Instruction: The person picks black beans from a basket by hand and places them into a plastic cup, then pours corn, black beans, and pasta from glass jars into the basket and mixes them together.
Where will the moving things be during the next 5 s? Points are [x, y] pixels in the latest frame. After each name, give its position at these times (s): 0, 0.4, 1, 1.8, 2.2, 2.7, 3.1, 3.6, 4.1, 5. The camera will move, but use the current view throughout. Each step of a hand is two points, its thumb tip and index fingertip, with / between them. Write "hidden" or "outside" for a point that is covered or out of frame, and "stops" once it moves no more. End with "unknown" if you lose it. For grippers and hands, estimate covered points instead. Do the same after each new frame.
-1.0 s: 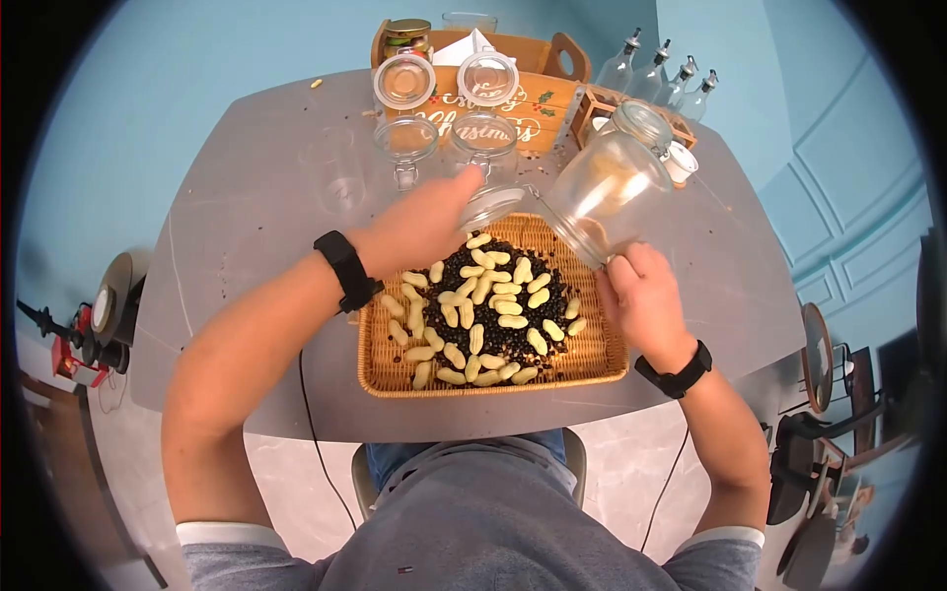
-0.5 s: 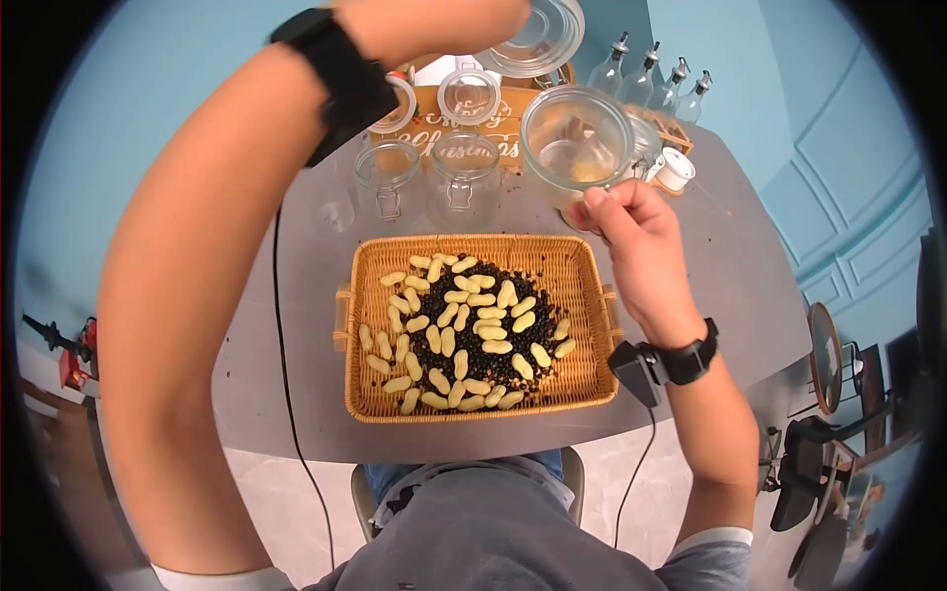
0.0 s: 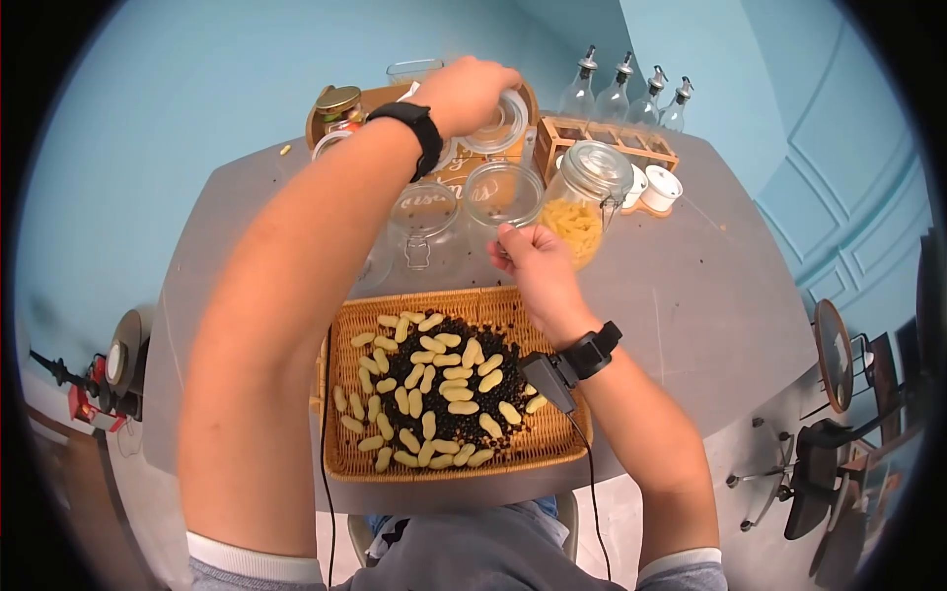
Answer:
medium clear glass clip-top jar: [500, 211] [501, 220] [500, 223] [502, 230] stops
tall glass clip-top pasta jar: [580, 207] [580, 207] [580, 207] [579, 214] [582, 215] [581, 218] [581, 215] [582, 215] [597, 229] [568, 298]
yellow penne pasta: [570, 229] [570, 229] [570, 229] [570, 229] [570, 229] [570, 229] [569, 239] [568, 231] [590, 224] [572, 294]
left hand: [488, 103]/[512, 87] [491, 122]/[517, 110] [493, 126]/[515, 116] [569, 188]/[624, 173] unknown
right hand: [503, 225]/[505, 243] [500, 227]/[500, 243] [500, 228]/[498, 245] [624, 180]/[608, 218] [623, 180]/[610, 227] [620, 180]/[619, 223] [608, 235]/[607, 242] [611, 229]/[603, 233] [657, 239]/[580, 248] [602, 294]/[594, 270]

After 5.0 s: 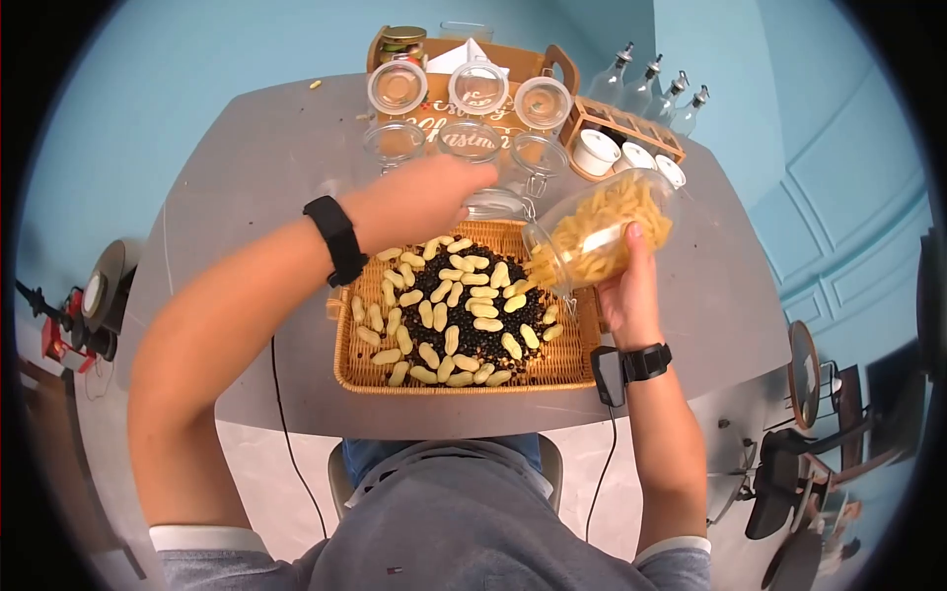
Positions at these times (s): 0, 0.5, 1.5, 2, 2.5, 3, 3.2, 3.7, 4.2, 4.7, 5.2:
tall glass clip-top pasta jar: [599, 230] [606, 210] [651, 204] [621, 177] [608, 172] [604, 170] [608, 168] [600, 173] stops
yellow penne pasta: [595, 236] [487, 302] [482, 315] [482, 315] [482, 315] [482, 315] [482, 315] [482, 315] [468, 307] [467, 316] [481, 307]
peanuts in shells: [448, 310] [448, 310] [448, 310] [448, 310] [448, 310] [448, 310] [448, 310] [448, 310] [448, 310] [434, 283] [425, 299]
pile of black beans: [471, 310] [471, 310] hidden hidden hidden hidden hidden hidden hidden [496, 295] [478, 301]
left hand: [467, 209]/[486, 186] [447, 217]/[462, 196] [706, 97]/[704, 93] [659, 90]/[664, 85] [646, 91]/[649, 85] [634, 91]/[638, 74] [640, 89]/[644, 60] [495, 241]/[481, 188] [470, 299]/[469, 264] [425, 338]/[411, 289] [503, 289]/[485, 253]
right hand: [634, 224]/[621, 213] [615, 226]/[664, 208] [706, 214]/[713, 206] [663, 169]/[656, 162] [652, 156]/[645, 159] [645, 151]/[636, 153] [646, 151]/[637, 153] [582, 282]/[576, 242] [484, 305]/[474, 268] [535, 331]/[549, 305] [507, 273]/[500, 265]

